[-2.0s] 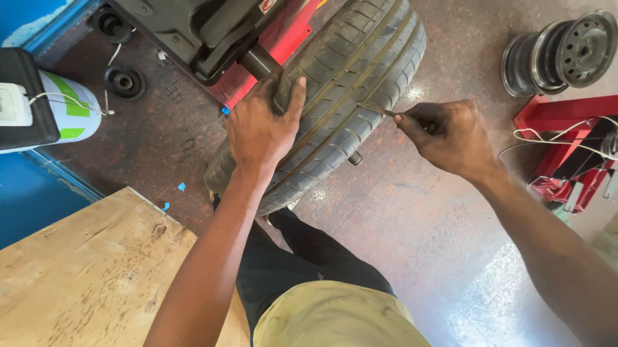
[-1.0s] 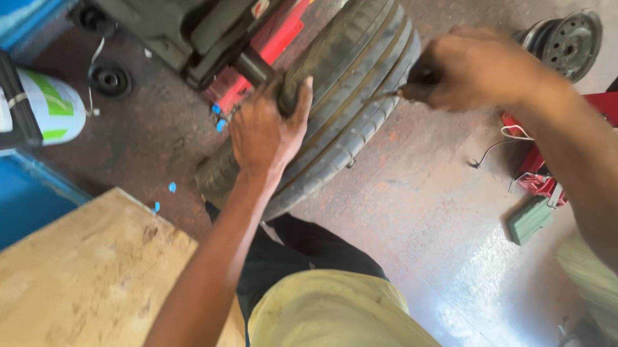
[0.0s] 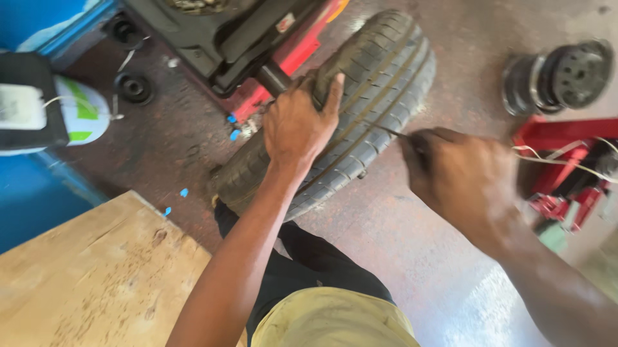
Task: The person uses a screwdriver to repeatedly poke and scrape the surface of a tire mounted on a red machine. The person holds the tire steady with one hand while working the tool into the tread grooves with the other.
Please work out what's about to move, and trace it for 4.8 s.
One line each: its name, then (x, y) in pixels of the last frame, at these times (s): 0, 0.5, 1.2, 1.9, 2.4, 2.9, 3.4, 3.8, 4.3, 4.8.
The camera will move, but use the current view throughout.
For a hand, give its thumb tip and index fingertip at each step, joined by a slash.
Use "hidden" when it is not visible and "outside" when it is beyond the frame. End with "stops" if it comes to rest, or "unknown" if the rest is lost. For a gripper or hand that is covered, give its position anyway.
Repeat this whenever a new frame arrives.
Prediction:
black car tire: (333, 118) (323, 113) (325, 114) (327, 103) (333, 98) (333, 112) (334, 114) (332, 128) (336, 122) (346, 122)
screwdriver: (404, 136) (390, 119) (410, 86) (401, 86) (389, 99) (390, 108) (387, 116) (424, 134) (379, 173) (382, 182)
left hand: (339, 81)/(314, 78) (338, 73)/(309, 67) (335, 71)/(312, 63) (321, 80)/(306, 69) (311, 86)/(301, 76) (315, 81)/(302, 73) (304, 92)/(297, 86) (281, 149)/(265, 121) (306, 187)/(278, 104) (312, 150)/(282, 90)
right hand: (400, 141)/(408, 141) (390, 125)/(413, 140) (416, 85)/(423, 88) (408, 87)/(407, 91) (395, 105)/(399, 111) (393, 109)/(399, 115) (390, 129)/(397, 125) (410, 128)/(412, 130) (383, 162)/(387, 160) (386, 188)/(390, 196)

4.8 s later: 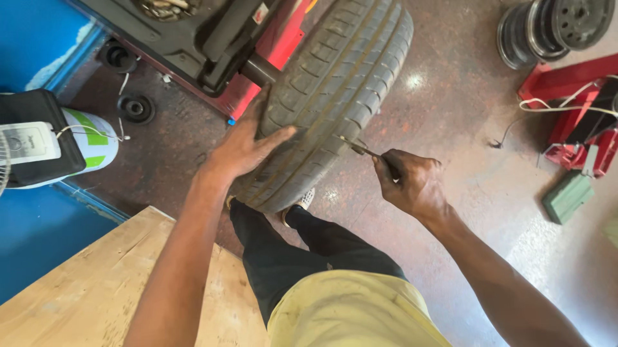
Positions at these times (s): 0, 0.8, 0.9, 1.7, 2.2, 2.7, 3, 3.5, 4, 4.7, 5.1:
black car tire: (328, 101) (328, 113) (333, 112) (313, 111) (314, 105) (307, 107) (309, 106) (297, 106) (306, 111) (320, 116) (305, 116)
screwdriver: (372, 154) (380, 137) (377, 136) (348, 110) (358, 115) (346, 105) (342, 105) (331, 98) (350, 107) (375, 95) (369, 92)
left hand: (298, 132)/(266, 82) (294, 99)/(284, 75) (298, 94)/(283, 74) (306, 86)/(288, 73) (311, 72)/(296, 68) (309, 66)/(292, 64) (311, 64)/(295, 61) (303, 55)/(290, 60) (300, 53)/(300, 74) (313, 102)/(283, 77) (310, 102)/(281, 77)
right hand: (376, 159)/(382, 167) (377, 139)/(374, 151) (373, 137)/(370, 150) (374, 127)/(365, 114) (366, 128)/(355, 116) (360, 112)/(352, 104) (366, 115)/(346, 105) (358, 122)/(350, 112) (359, 111)/(343, 96) (383, 100)/(376, 92) (363, 83)/(371, 84)

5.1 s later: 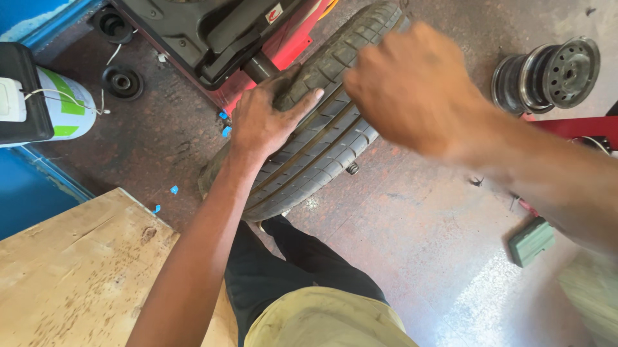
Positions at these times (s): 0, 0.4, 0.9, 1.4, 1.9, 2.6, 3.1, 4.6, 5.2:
black car tire: (314, 114) (313, 106) (321, 109) (330, 114) (323, 111) (321, 102) (319, 105) (315, 109) (330, 105)
screwdriver: (385, 102) (378, 98) (380, 100) (389, 111) (386, 91) (378, 108) (361, 92) (390, 74) (394, 88)
left hand: (323, 100)/(296, 70) (310, 105)/(288, 77) (316, 96)/(294, 73) (314, 107)/(295, 80) (320, 92)/(289, 78) (301, 103)/(279, 82) (304, 98)/(282, 81) (300, 100)/(283, 87) (290, 99)/(277, 86)
right hand: (382, 90)/(390, 94) (386, 99)/(378, 96) (392, 120)/(395, 117) (405, 120)/(401, 118) (422, 99)/(424, 105) (386, 113)/(393, 109) (380, 107)/(387, 113) (397, 72)/(396, 75) (392, 89)/(393, 105)

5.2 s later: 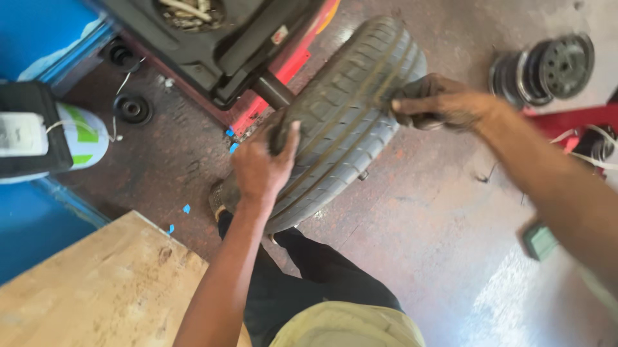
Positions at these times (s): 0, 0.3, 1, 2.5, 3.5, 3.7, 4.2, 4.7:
black car tire: (333, 125) (338, 120) (345, 123) (338, 119) (330, 126) (334, 126) (318, 134) (309, 125)
screwdriver: (394, 104) (383, 145) (393, 166) (375, 154) (385, 163) (355, 160) (356, 130) (348, 131)
left hand: (295, 124)/(282, 110) (337, 138)/(288, 94) (341, 135)/(294, 92) (344, 130)/(298, 91) (306, 164)/(261, 124) (307, 163)/(263, 124) (321, 151)/(272, 111) (321, 148)/(272, 107)
right hand: (392, 106)/(394, 120) (390, 154)/(386, 153) (397, 171)/(398, 170) (379, 165)/(380, 165) (385, 157)/(382, 149) (364, 168)/(361, 159) (374, 143)/(382, 139) (362, 140)/(355, 129)

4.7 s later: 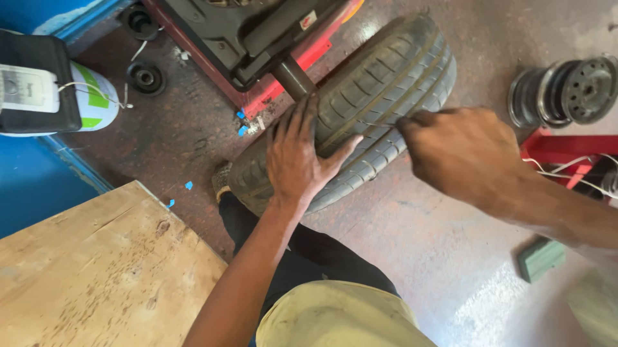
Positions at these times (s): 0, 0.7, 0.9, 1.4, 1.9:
black car tire: (350, 116) (340, 127) (341, 128) (342, 132) (353, 129)
screwdriver: (394, 125) (401, 117) stops
right hand: (409, 136)/(402, 124) (409, 121)/(404, 116) (417, 116)/(415, 112) (404, 120)/(395, 114) (411, 129)/(407, 120)

